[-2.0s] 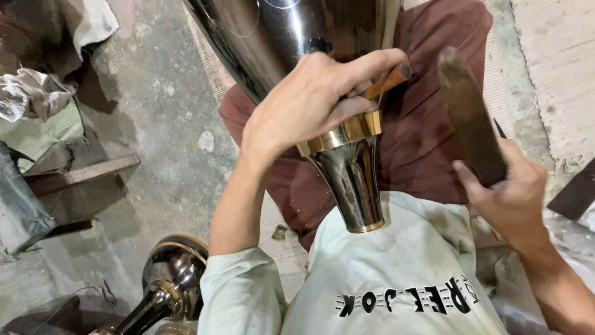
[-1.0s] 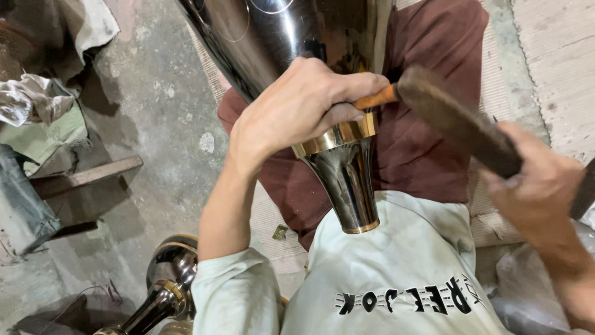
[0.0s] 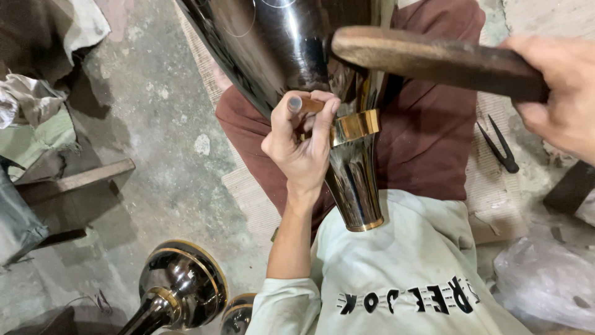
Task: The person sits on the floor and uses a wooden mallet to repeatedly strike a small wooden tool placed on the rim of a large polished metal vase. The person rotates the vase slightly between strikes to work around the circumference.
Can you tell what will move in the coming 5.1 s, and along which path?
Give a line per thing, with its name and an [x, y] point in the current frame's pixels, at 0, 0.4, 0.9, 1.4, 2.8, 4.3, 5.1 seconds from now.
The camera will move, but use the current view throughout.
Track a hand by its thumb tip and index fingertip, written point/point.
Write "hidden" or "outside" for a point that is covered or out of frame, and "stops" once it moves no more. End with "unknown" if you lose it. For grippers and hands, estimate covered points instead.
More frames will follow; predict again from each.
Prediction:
small orange-handled chisel: [307, 105] [321, 100] [340, 93] [389, 82] [419, 90] [337, 96] [380, 73]
flat dark wooden mallet: [442, 63] [411, 78] [443, 64] [513, 92] [481, 120] [451, 48] [492, 49]
left hand: [332, 100]/[304, 88] [331, 107]/[314, 103] [353, 94]/[342, 80] [378, 107]/[395, 69] [393, 99]/[437, 74] [356, 91]/[337, 82] [384, 89]/[382, 61]
right hand: [524, 92]/[507, 56] [508, 63]/[493, 28] [523, 64]/[510, 38] [514, 134]/[523, 114] [474, 144]/[488, 130] [523, 76]/[515, 39] [549, 113]/[528, 74]

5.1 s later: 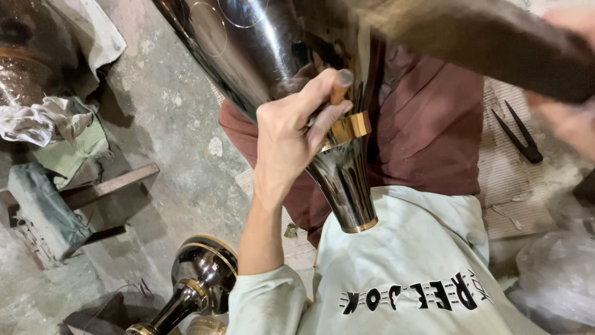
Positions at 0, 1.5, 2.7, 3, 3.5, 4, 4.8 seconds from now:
small orange-handled chisel: [339, 90] [396, 87] [380, 82] [360, 87] [317, 106] [340, 96] [378, 80]
flat dark wooden mallet: [479, 42] [427, 129] [536, 72] [452, 92] [434, 51] [433, 76] [495, 81]
left hand: [346, 104]/[337, 79] [377, 105]/[382, 83] [372, 103]/[382, 69] [357, 103]/[357, 68] [336, 101]/[317, 94] [343, 105]/[330, 101] [376, 100]/[380, 69]
right hand: [545, 109]/[520, 68] [442, 167]/[454, 138] [503, 142]/[526, 106] [507, 129]/[506, 91] [514, 79]/[500, 34] [556, 76]/[518, 16] [512, 125]/[512, 100]

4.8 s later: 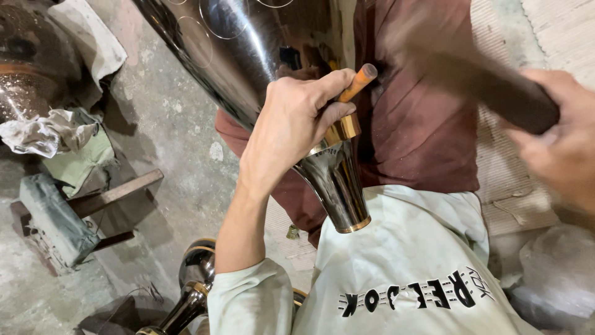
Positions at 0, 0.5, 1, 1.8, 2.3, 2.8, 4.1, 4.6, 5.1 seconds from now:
large polished metal vase with gold band: [274, 48] [274, 48] [274, 48] [229, 29] [237, 37] [246, 47] [219, 96] stops
small orange-handled chisel: [355, 86] [373, 101] [299, 78] [147, 87] [145, 87] [163, 109] [254, 149] [254, 160] [256, 153]
flat dark wooden mallet: [479, 79] [492, 104] [430, 120] [410, 177] [410, 177] [410, 177] [455, 111] [470, 135] [462, 108]
left hand: [354, 105]/[355, 75] [356, 115]/[364, 98] [307, 95]/[305, 68] [160, 81]/[154, 80] [141, 83]/[141, 76] [159, 100]/[156, 92] [255, 160]/[249, 136] [250, 170]/[255, 155] [255, 161]/[250, 141]
right hand: [497, 123]/[496, 98] [463, 147]/[479, 131] [429, 176]/[449, 141] unknown

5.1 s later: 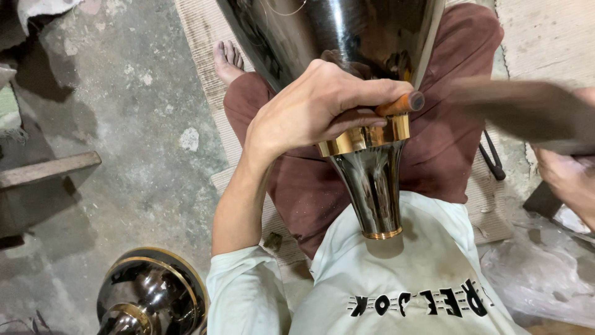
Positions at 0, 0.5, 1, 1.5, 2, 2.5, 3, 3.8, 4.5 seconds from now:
small orange-handled chisel: [396, 106] [390, 107] [371, 101] [360, 105] [313, 115] [326, 110] [356, 93] [401, 112] [424, 91]
flat dark wooden mallet: [530, 112] [497, 98] [478, 61] [466, 81] [451, 45] [386, 55] [471, 30] [512, 95] [467, 97]
left hand: [379, 120]/[402, 87] [380, 124]/[402, 91] [364, 120]/[373, 78] [357, 120]/[358, 100] [339, 112]/[317, 101] [349, 110]/[339, 109] [361, 104]/[357, 79] [392, 128]/[405, 98] [408, 111]/[447, 62]
right hand: [526, 130]/[537, 131] [536, 132]/[544, 110] [539, 99]/[546, 72] [543, 97]/[545, 71] [549, 54]/[528, 22] [524, 47]/[491, 13] [555, 59]/[519, 25] [523, 133]/[549, 109] [503, 146]/[512, 108]

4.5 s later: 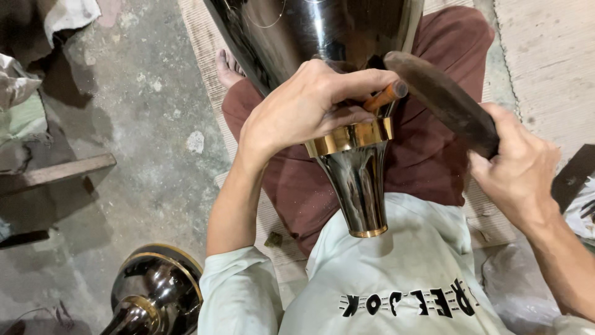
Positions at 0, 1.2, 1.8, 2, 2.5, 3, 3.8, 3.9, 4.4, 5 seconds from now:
small orange-handled chisel: [383, 98] [366, 103] [335, 103] [304, 116] [305, 122] [325, 112] [388, 103] [387, 109] [394, 91] [412, 94]
flat dark wooden mallet: [444, 100] [524, 61] [442, 74] [430, 63] [401, 60] [393, 66] [538, 72] [459, 103] [499, 119] [511, 109]
left hand: [371, 117]/[400, 71] [358, 121]/[370, 85] [340, 117]/[332, 93] [327, 110]/[307, 97] [328, 114]/[310, 109] [341, 109]/[329, 106] [373, 117]/[390, 83] [377, 122]/[394, 92] [386, 112]/[407, 77] [386, 107]/[427, 74]
right hand: [480, 148]/[484, 112] [512, 126]/[496, 96] [528, 113]/[502, 65] [518, 84]/[488, 50] [510, 58]/[478, 31] [505, 56]/[473, 24] [494, 128]/[516, 109] [494, 136]/[508, 108] [480, 140]/[507, 118] [488, 130]/[519, 115]

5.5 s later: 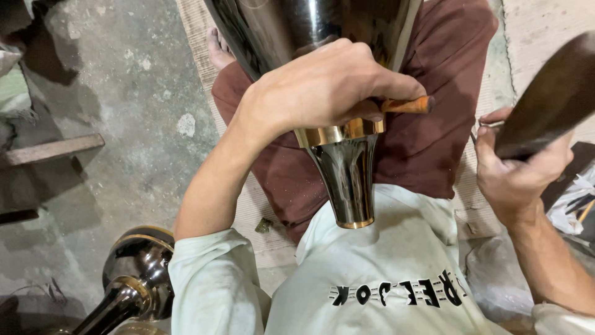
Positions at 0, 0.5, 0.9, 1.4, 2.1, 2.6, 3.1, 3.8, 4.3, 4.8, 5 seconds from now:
small orange-handled chisel: [403, 106] [388, 91] [368, 89] [307, 108] [340, 92] [367, 80] [399, 90] [405, 85] [411, 89] [414, 96] [411, 90]
flat dark wooden mallet: [550, 98] [514, 93] [556, 50] [434, 41] [392, 72] [492, 40] [539, 86] [482, 100] [520, 105] [476, 104] [476, 103]
left hand: [382, 126]/[422, 93] [372, 106]/[398, 70] [358, 110]/[368, 68] [332, 104]/[306, 95] [333, 107]/[331, 108] [367, 102]/[366, 67] [378, 111]/[398, 78] [388, 104]/[404, 77] [386, 100]/[419, 71] [395, 105]/[413, 87] [394, 106]/[415, 77]
right hand: [485, 126]/[513, 115] [504, 123]/[530, 95] [520, 112]/[515, 77] [524, 61]/[501, 34] [505, 62]/[479, 29] [545, 89]/[542, 52] [507, 133]/[520, 124] [475, 148]/[495, 115] [484, 130]/[512, 113] [492, 137]/[511, 113] [505, 134]/[527, 113]

